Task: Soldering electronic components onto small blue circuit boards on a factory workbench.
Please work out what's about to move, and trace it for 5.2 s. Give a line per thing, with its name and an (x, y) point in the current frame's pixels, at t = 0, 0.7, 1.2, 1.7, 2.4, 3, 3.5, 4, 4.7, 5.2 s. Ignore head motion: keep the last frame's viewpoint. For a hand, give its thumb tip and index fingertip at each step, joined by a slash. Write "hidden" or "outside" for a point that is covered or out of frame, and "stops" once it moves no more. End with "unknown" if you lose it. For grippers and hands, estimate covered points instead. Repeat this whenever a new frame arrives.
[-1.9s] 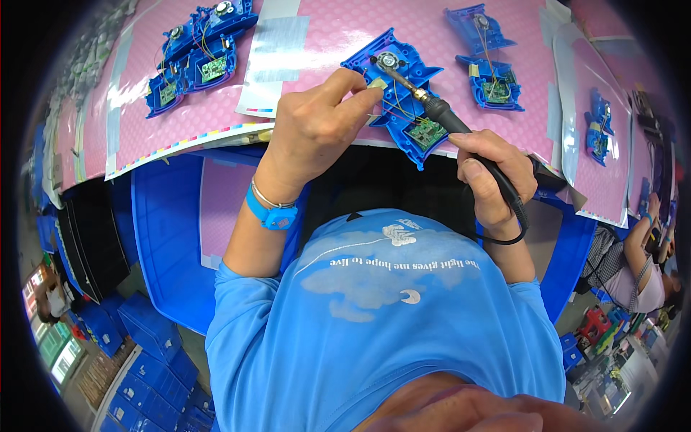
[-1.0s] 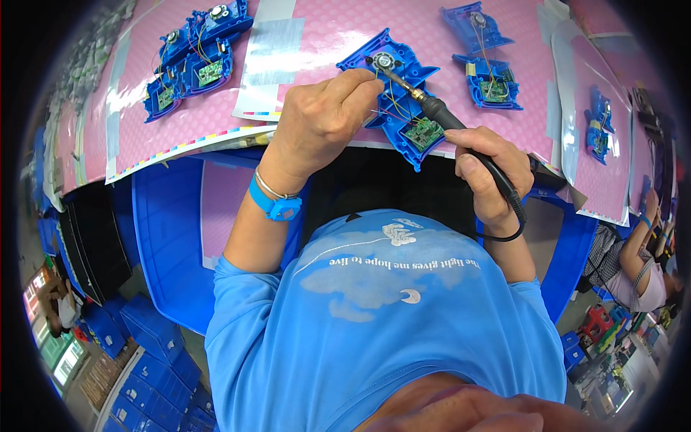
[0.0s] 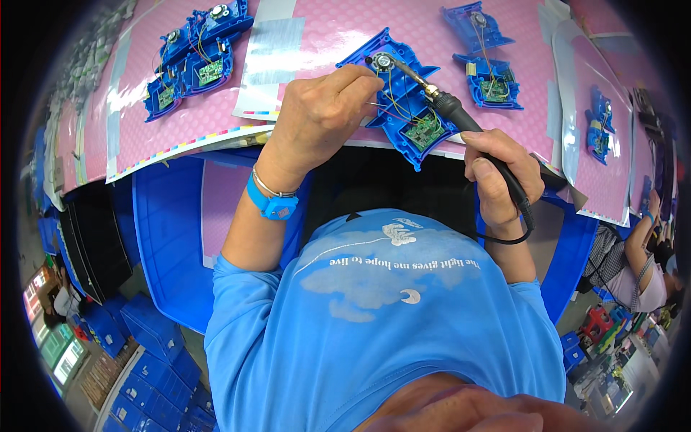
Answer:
black soldering iron: (459, 117) (528, 104) (536, 116) (532, 77) (479, 88) (467, 120) (453, 117) (463, 115) (445, 108) (443, 106)
blue two-part casing with speaker and circuit board: (399, 97) (414, 88) (238, 40) (213, 41) stops
blue two-part casing with speaker and circuit board: (485, 57) (485, 57) (485, 57) (485, 56) (414, 90) stops
thin silver solder wire: (376, 105) hidden hidden hidden (347, 145) (371, 77) (376, 67) (373, 68) (364, 67) (366, 67)
left hand: (369, 104)/(376, 87) (374, 113)/(400, 98) (205, 43)/(219, 31) (440, 52)/(456, 48) (367, 99)/(368, 81) (369, 69)/(366, 42) (366, 71)/(368, 46) (366, 72)/(362, 50) (357, 71)/(356, 48) (360, 72)/(359, 43)
right hand: (475, 165)/(465, 132) (538, 160)/(540, 128) (545, 165)/(545, 132) (483, 103)/(520, 75) (437, 155)/(463, 104) (481, 166)/(476, 139) (466, 161)/(460, 135) (477, 159)/(470, 134) (465, 143)/(454, 118) (466, 140)/(455, 116)

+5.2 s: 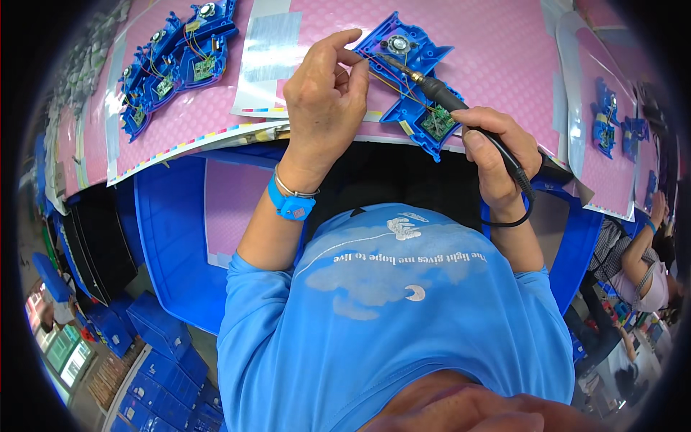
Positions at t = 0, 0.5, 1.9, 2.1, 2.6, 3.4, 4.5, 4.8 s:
black soldering iron: (447, 99) (478, 95) (453, 97) (453, 98) (462, 99) (462, 101) (478, 101) (502, 95)
thin silver solder wire: (366, 60) (363, 68) (366, 90) (366, 90) (374, 95) (386, 104) (375, 100) hidden
left hand: (360, 66)/(358, 37) (364, 62)/(367, 56) (365, 82)/(372, 70) (365, 83)/(371, 71) (367, 94)/(380, 81) (384, 84)/(391, 68) (381, 86)/(393, 70) (380, 117)/(401, 97)
right hand: (471, 135)/(459, 110) (502, 141)/(491, 116) (477, 136)/(466, 113) (478, 137)/(467, 115) (487, 140)/(477, 116) (485, 140)/(476, 118) (502, 145)/(494, 120) (525, 139)/(517, 109)

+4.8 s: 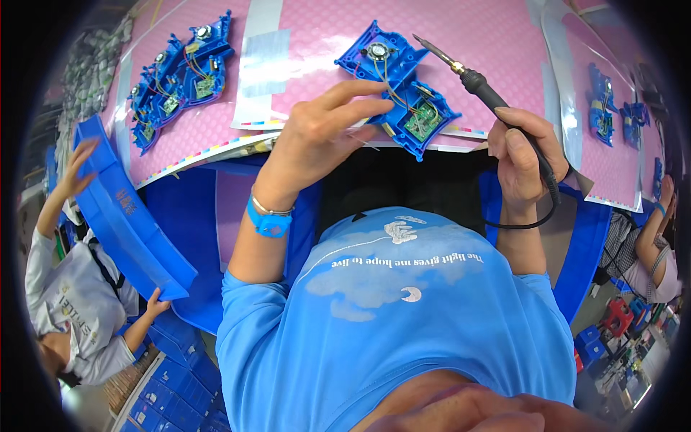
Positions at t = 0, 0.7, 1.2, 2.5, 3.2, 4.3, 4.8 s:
black soldering iron: (486, 93) (512, 105) (612, 154) (496, 66) (392, 48) (389, 73) (386, 80)
blue two-part casing with speaker and circuit board: (397, 90) (250, 43) (232, 44) (232, 44) hidden hidden hidden
blue two-part casing with speaker and circuit board: (601, 105) (601, 105) (605, 109) (426, 71) stops
blue two-part casing with speaker and circuit board: (633, 122) (633, 122) (633, 122) (633, 122) (629, 122) (501, 66) (498, 55)
thin silver solder wire: hidden hidden hidden (423, 106) hidden (379, 138) (370, 139)
left hand: (371, 125)/(388, 104) (220, 60)/(229, 44) (246, 76)/(247, 69) (430, 122)/(428, 99) (400, 126)/(395, 90) (396, 149)/(393, 114) (391, 157)/(388, 122)
right hand: (512, 135)/(502, 105) (534, 149)/(527, 120) (609, 129)/(620, 116) (475, 117)/(476, 79) (642, 121)/(650, 120) (531, 87)/(524, 34) (500, 18)/outside

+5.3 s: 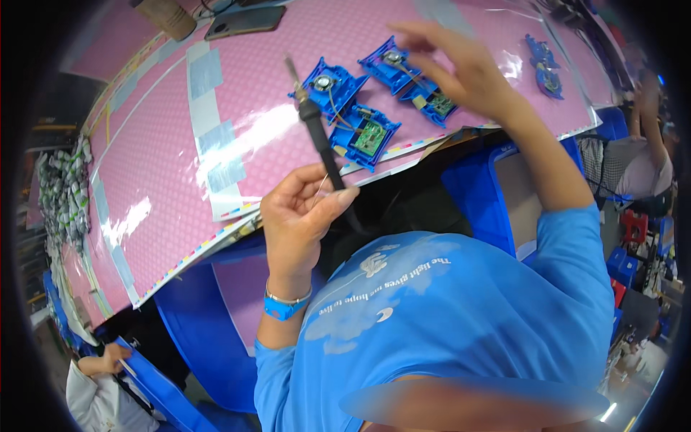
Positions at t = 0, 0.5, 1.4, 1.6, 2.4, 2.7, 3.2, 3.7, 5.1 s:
black soldering iron: (316, 130) (397, 95) (385, 132) (382, 143) (375, 145) (374, 145) (373, 144) (364, 142) (365, 138)
blue two-part casing with speaker and circuit board: (345, 112) (347, 113) (337, 140) stops
thin silver solder wire: (323, 186) (311, 169) (293, 143) (296, 135) (299, 133) (299, 132) (292, 139) (290, 139) (308, 167)
left hand: (351, 195)/(337, 165) (330, 129)/(323, 108) (290, 154)/(275, 132) (294, 145)/(271, 125) (296, 143)/(274, 124) (298, 140)/(273, 121) (289, 146)/(263, 129) (289, 146)/(264, 128) (304, 151)/(300, 146)
right hand: (413, 65)/(391, 38) (381, 173)/(394, 134) (415, 171)/(400, 153) (416, 178)/(399, 161) (404, 175)/(389, 160) (404, 175)/(390, 159) (409, 170)/(391, 154) (397, 163)/(380, 151) (400, 159)/(381, 146)

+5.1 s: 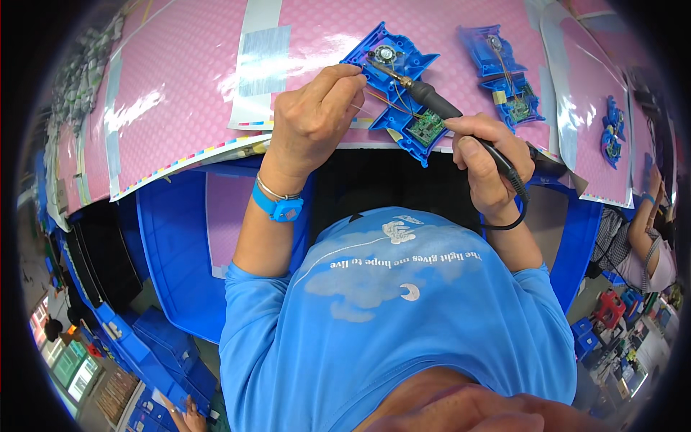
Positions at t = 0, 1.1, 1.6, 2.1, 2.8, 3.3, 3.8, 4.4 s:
black soldering iron: (437, 104) (431, 105) (440, 104) (448, 106) (453, 109) (449, 104) (463, 107) (511, 102)
thin silver solder wire: (357, 107) (357, 103) (356, 102) (358, 115) (380, 114) (379, 109) (379, 107) hidden
left hand: (359, 89)/(359, 81) (357, 90)/(357, 84) (357, 90)/(358, 83) (356, 96)/(365, 82) (376, 91)/(379, 81) (379, 91)/(381, 80) (378, 93)/(380, 81) (396, 136)/(401, 104)
right hand: (464, 143)/(449, 120) (460, 144)/(445, 121) (469, 147)/(454, 121) (476, 151)/(461, 124) (483, 151)/(469, 126) (479, 145)/(463, 122) (491, 150)/(479, 130) (535, 141)/(526, 121)

